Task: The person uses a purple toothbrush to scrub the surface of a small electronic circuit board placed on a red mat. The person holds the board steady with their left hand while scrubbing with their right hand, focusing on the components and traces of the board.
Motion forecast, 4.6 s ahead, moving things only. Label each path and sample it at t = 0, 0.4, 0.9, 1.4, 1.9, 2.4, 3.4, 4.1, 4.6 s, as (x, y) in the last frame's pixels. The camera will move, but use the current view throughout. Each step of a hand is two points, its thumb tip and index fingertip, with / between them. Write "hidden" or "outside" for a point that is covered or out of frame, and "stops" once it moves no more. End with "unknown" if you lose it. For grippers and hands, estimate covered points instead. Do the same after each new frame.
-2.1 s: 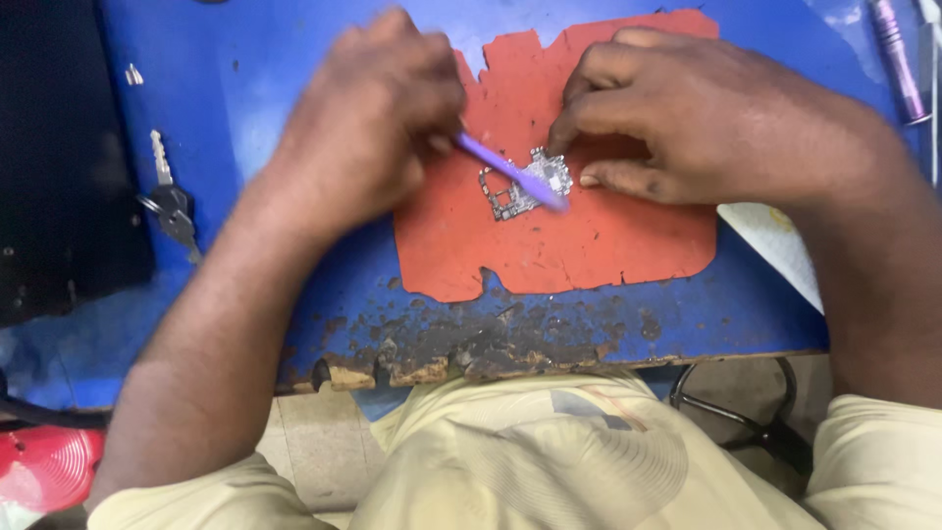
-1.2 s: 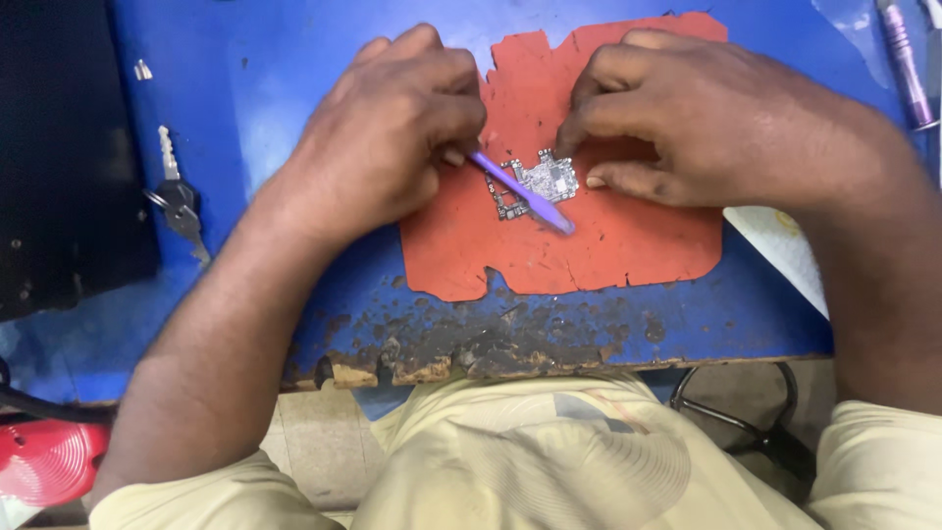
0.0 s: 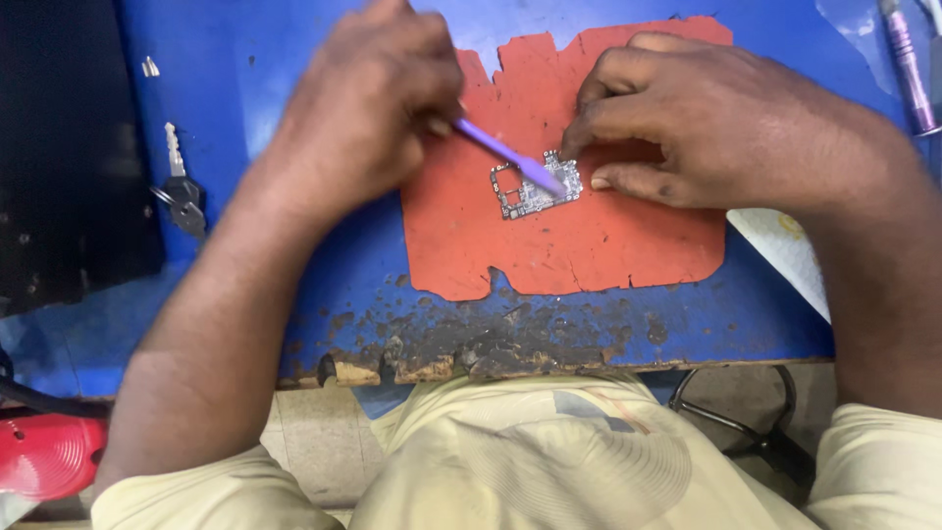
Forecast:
purple toothbrush: (505, 152) (516, 156) (505, 149) (511, 143) (522, 152) (531, 165) (517, 135) (539, 165) (536, 156)
left hand: (432, 116)/(435, 119) (437, 120)/(449, 126) (426, 110)/(434, 116) (436, 112)/(445, 119) (434, 122)/(451, 123) (442, 143)/(461, 142) (433, 111)/(447, 107) (451, 137)/(474, 135) (446, 131)/(458, 137)
right hand: (607, 189)/(571, 156) (605, 187)/(572, 156) (604, 188)/(574, 157) (610, 186)/(578, 156) (604, 189)/(571, 150) (600, 191)/(572, 152) (610, 190)/(580, 148) (615, 171)/(578, 148) (607, 166)/(583, 147)

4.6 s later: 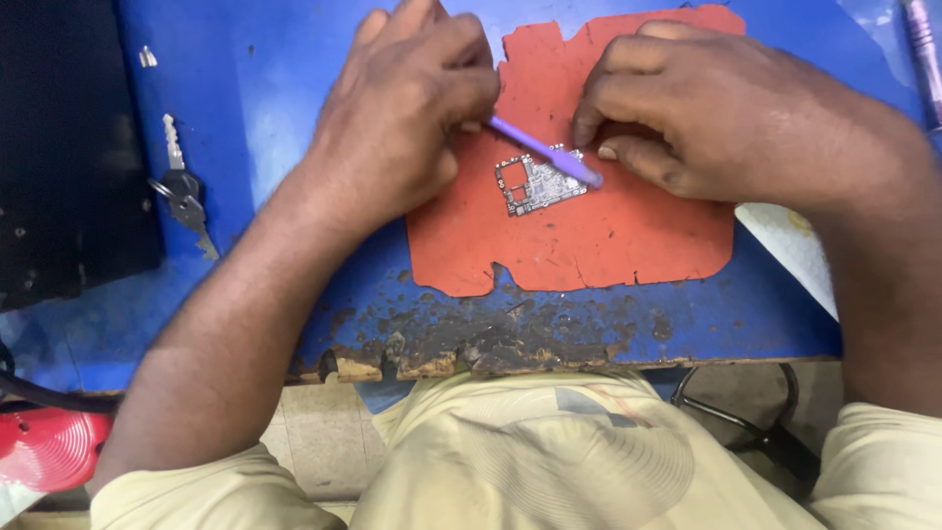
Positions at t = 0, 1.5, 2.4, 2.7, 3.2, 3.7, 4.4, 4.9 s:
purple toothbrush: (540, 149) (513, 151) (498, 150) (498, 150) (507, 158) (535, 166) (516, 133) (544, 174)
left hand: (448, 122)/(460, 128) (431, 115)/(442, 114) (415, 118)/(418, 112) (416, 122)/(422, 112) (433, 117)/(440, 109) (441, 139)/(452, 135) (434, 96)/(446, 94) (456, 148)/(471, 145)

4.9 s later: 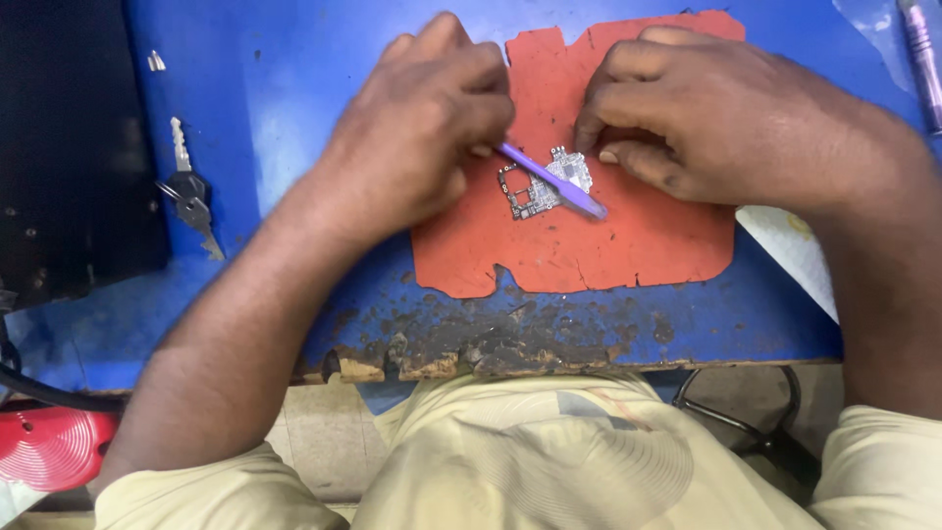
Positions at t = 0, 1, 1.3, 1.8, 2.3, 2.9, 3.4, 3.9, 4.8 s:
purple toothbrush: (546, 177) (675, 162) (711, 200) (572, 186) (572, 161) (598, 152) (583, 185) (562, 192) (579, 154)
small circuit board: (545, 184) (587, 189) (646, 216) (553, 197) (539, 185) stops
left hand: (459, 150)/(474, 147) (549, 133)/(561, 108) (619, 226)/(638, 188) (504, 206)/(536, 167) (506, 233)/(509, 168) (491, 223)/(515, 164) (482, 183)/(514, 164) (480, 186)/(524, 157) (477, 181)/(515, 161)
right hand: (616, 165)/(590, 143) (707, 148)/(701, 130) (745, 187)/(737, 189) (650, 185)/(618, 180) (632, 151)/(610, 153) (649, 140)/(640, 128) (657, 182)/(625, 170) (665, 197)/(608, 181) (666, 155)/(619, 144)

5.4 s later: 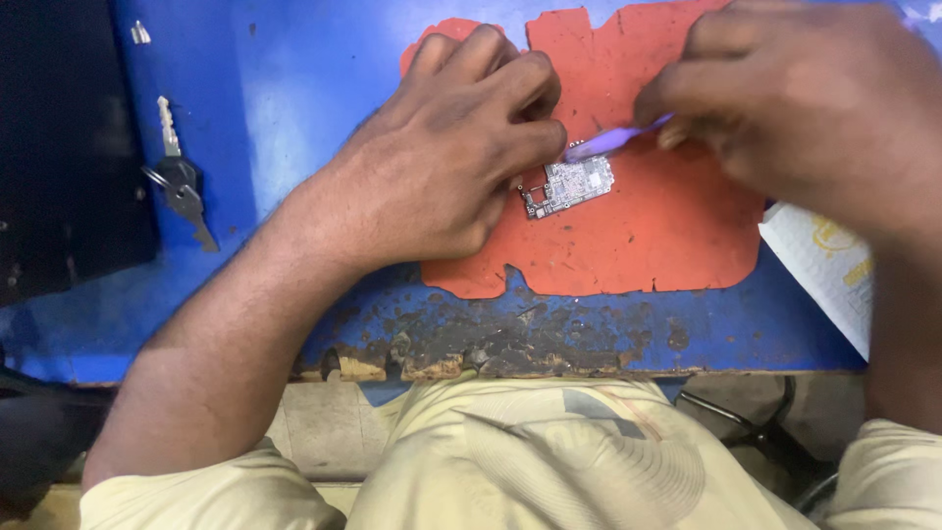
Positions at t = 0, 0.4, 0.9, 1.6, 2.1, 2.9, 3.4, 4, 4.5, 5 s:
purple toothbrush: (618, 137) (572, 169) (612, 152) (631, 153) (580, 192) (631, 164) (583, 193) (705, 57) (632, 129) (588, 139)
small circuit board: (567, 181) (568, 185) (568, 184) (571, 182) (568, 180) (571, 182) (569, 179) (585, 187) (575, 164) (571, 166)
left hand: (493, 181)/(543, 158) (494, 183)/(540, 160) (491, 187)/(544, 156) (499, 186)/(548, 159) (492, 186)/(544, 156) (494, 189)/(546, 159) (522, 233)/(539, 164) (560, 191)/(552, 175) (542, 207)/(567, 137) (543, 212)/(566, 123)
right hand: (677, 132)/(650, 113) (682, 177)/(624, 164) (680, 147)/(663, 138) (709, 138)/(677, 131) (690, 183)/(637, 180) (724, 142)/(676, 142) (688, 193)/(635, 180) (742, 100)/(715, 89) (700, 107)/(672, 106) (664, 143)/(645, 141)

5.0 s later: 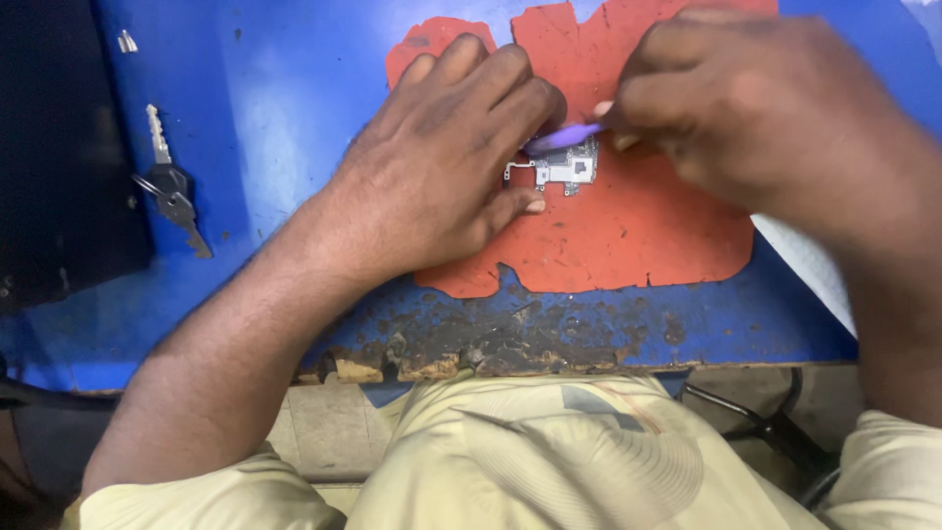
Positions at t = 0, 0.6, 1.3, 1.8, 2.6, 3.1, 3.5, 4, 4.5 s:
purple toothbrush: (574, 135) (562, 155) (591, 130) (558, 150) (567, 138) (598, 122) (569, 156) (600, 124) (629, 107)
small circuit board: (556, 163) (554, 164) (555, 165) (553, 164) (553, 164) (556, 163) (553, 161) (552, 164) (552, 188)
left hand: (531, 210)/(549, 120) (532, 211)/(546, 126) (527, 207)/(553, 123) (532, 206)/(563, 110) (532, 207)/(564, 105) (528, 202)/(563, 112) (533, 208)/(561, 108) (526, 212)/(554, 118) (516, 189)/(560, 163)
right hand: (650, 137)/(632, 136) (673, 152)/(617, 141) (667, 117)/(640, 113) (659, 150)/(607, 145) (668, 149)/(619, 137) (676, 107)/(644, 100) (671, 163)/(621, 147) (689, 115)/(658, 105) (704, 65)/(674, 65)

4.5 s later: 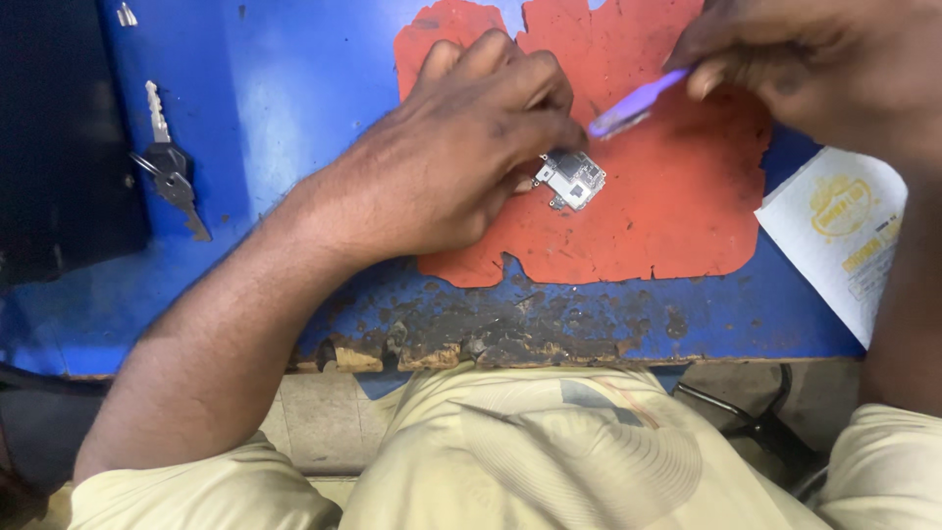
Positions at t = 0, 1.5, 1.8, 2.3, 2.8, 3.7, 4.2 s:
purple toothbrush: (645, 97) (626, 142) (628, 138) (607, 165) (599, 184) (602, 185) (623, 146)
left hand: (530, 176)/(576, 150) (529, 173)/(557, 133) stops
right hand: (723, 56)/(692, 55) (710, 109)/(677, 105) (704, 95)/(672, 98) (692, 152)/(668, 140) (691, 167)/(664, 160) (682, 164)/(664, 160) (682, 125)/(681, 115)

